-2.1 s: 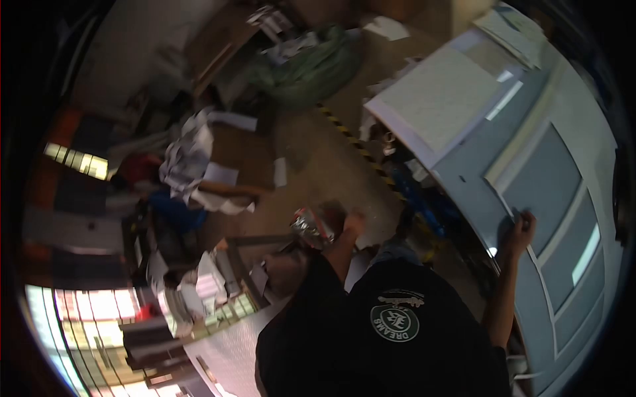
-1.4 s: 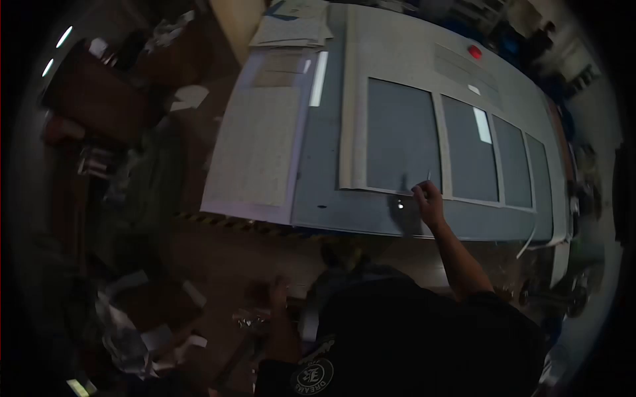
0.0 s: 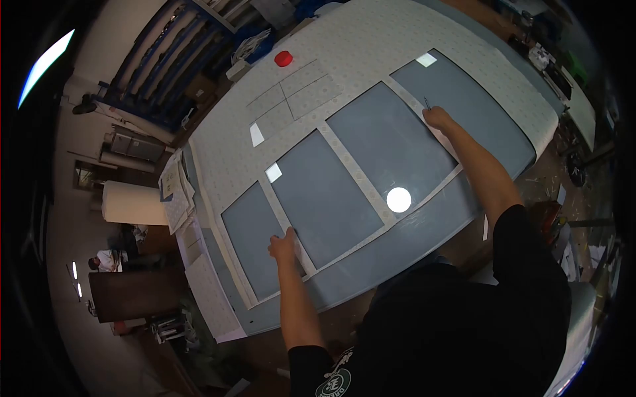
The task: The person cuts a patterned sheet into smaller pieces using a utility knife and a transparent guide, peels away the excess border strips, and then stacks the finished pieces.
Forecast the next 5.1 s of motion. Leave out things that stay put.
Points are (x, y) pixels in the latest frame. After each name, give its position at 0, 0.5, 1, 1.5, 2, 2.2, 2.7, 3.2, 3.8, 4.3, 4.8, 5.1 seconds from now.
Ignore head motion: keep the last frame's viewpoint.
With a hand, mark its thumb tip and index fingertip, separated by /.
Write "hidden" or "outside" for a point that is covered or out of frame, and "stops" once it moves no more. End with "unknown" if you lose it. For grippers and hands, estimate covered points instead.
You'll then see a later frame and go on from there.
utility knife: (427, 104) (423, 103) (439, 108) (470, 119) (484, 155) (486, 158) (488, 170) (345, 135) (324, 116) (270, 85) (290, 96) (303, 113)
large patterned sheet: (313, 79) (306, 90) (309, 91) (294, 105) (285, 101) (287, 105) (301, 120) (304, 137) (278, 118) (263, 113) (253, 153) (236, 179)
transparent guide with cross lines: (287, 97) (287, 97) (287, 97) (287, 97) (287, 97) (287, 97) (287, 97) (287, 97) (303, 108) (266, 80) (279, 88) (291, 98)
left hand: (288, 231)/(275, 238) (280, 229)/(286, 237) (277, 252)/(286, 258) (297, 291)/(308, 297) (321, 302)/(325, 307) (319, 300)/(324, 306) (338, 302)/(335, 302) (333, 292)/(333, 292) (337, 291)/(340, 293) (348, 303)/(348, 303) (345, 299)/(341, 298) (315, 307)/(317, 308)
right hand: (422, 108)/(430, 116) (417, 105)/(425, 115) (435, 111)/(441, 120) (463, 125)/(474, 139) (476, 159)/(481, 175) (475, 161)/(481, 176) (479, 170)/(483, 181) (348, 131)/(333, 120) (330, 117)/(313, 107) (274, 87)/(268, 79) (290, 98)/(284, 90) (300, 116)/(295, 106)

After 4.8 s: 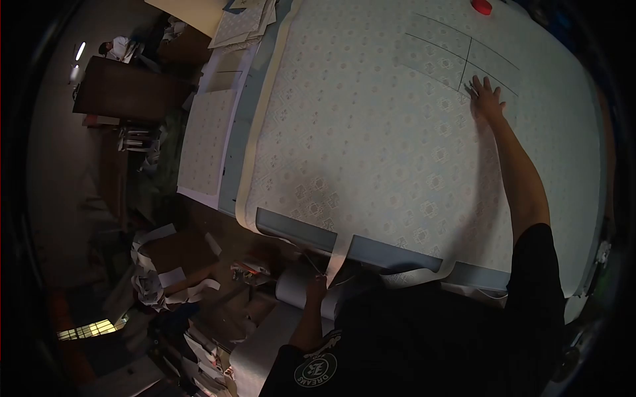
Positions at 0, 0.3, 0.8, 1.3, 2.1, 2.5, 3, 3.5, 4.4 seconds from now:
utility knife: (472, 90) (466, 125) (327, 177) (286, 192) (360, 225) (352, 220) (345, 222) (341, 215) (342, 217)
large patterned sheet: (407, 144) (360, 159) stops
transparent guide with cross lines: (466, 61) (461, 95) (328, 154) (284, 158) (266, 158) (274, 156) stops
left hand: (326, 281)/(322, 275) (297, 264)/(296, 263) (254, 254)/(257, 258) (228, 222)/(228, 218) (280, 210)/(276, 180) (276, 211)/(271, 183) stops
right hand: (470, 92)/(473, 77) (462, 125)/(468, 109) (328, 181)/(328, 161) (291, 197)/(283, 180) (344, 225)/(357, 212) (330, 224)/(344, 210) (324, 226)/(335, 214) stops

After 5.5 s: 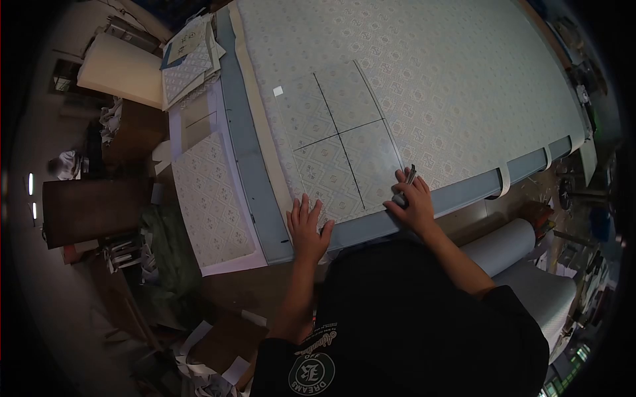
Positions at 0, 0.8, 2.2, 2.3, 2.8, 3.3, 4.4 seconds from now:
utility knife: (407, 183) (408, 183) (428, 198) (426, 199) stops
right hand: (389, 205)/(397, 189) (390, 204)/(398, 189) (425, 202)/(431, 196) (423, 204)/(429, 198) (420, 204)/(427, 198) stops

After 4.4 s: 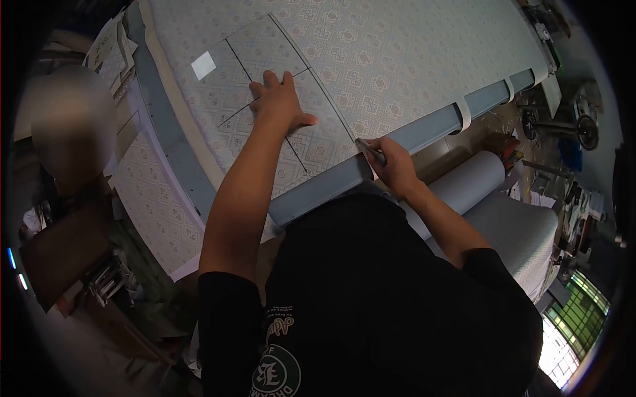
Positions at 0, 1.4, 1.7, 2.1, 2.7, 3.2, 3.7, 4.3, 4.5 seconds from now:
utility knife: (371, 150) (277, 13) (281, 5) outside (189, 53) (188, 48) (354, 122) (369, 139) (368, 142)
left hand: (311, 121)/(285, 75) (289, 100)/(258, 59) (285, 102)/(255, 61) (286, 99)/(257, 60) (282, 101)/(257, 61) (282, 102)/(257, 71) (295, 154)/(256, 138) stops
right hand: (366, 153)/(371, 145) (273, 16)/(279, 11) (279, 9)/(282, 2) (276, 4)/outside (193, 59)/(189, 54) (191, 56)/(189, 51) (356, 126)/(348, 120) (374, 141)/(368, 138) (372, 143)/(367, 140)

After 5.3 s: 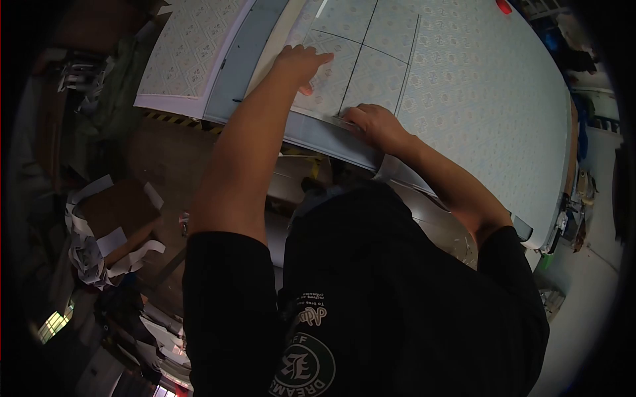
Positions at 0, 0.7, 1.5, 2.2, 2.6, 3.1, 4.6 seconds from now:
utility knife: (348, 122) (296, 109) (281, 115) (279, 109) (288, 80) (292, 66) (321, 56)
left hand: (301, 91)/(329, 56) (304, 90)/(330, 57) (314, 76)/(339, 59) (316, 76)/(342, 59) (315, 75)/(342, 60) (338, 35)/(358, 26) (333, 23)/(342, 11)
right hand: (348, 127)/(348, 121) (296, 111)/(295, 105) (276, 118)/(283, 111) (273, 113)/(282, 110) (286, 79)/(293, 75) (289, 68)/(296, 63) (306, 67)/(318, 56)

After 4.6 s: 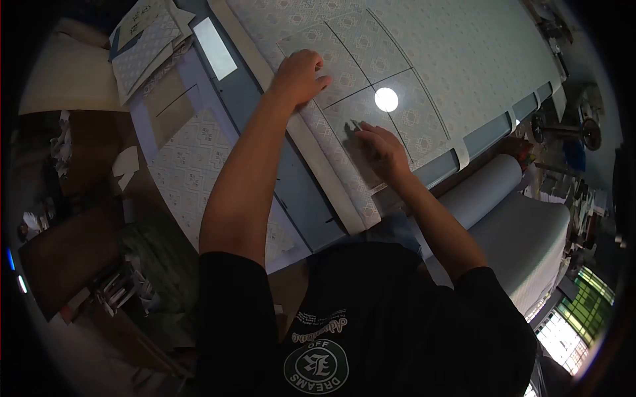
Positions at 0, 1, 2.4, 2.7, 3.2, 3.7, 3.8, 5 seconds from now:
utility knife: (360, 130) (459, 79) (497, 85) stops
transparent guide with cross lines: (372, 85) (457, 51) stops
cut rectangular patterned piece: (353, 99) (374, 110) (348, 120) stops
left hand: (327, 87)/(319, 68) (339, 126)/(314, 127) (467, 129)/(448, 104) stops
right hand: (358, 149)/(358, 133) (455, 91)/(457, 72) (494, 110)/(494, 96) stops

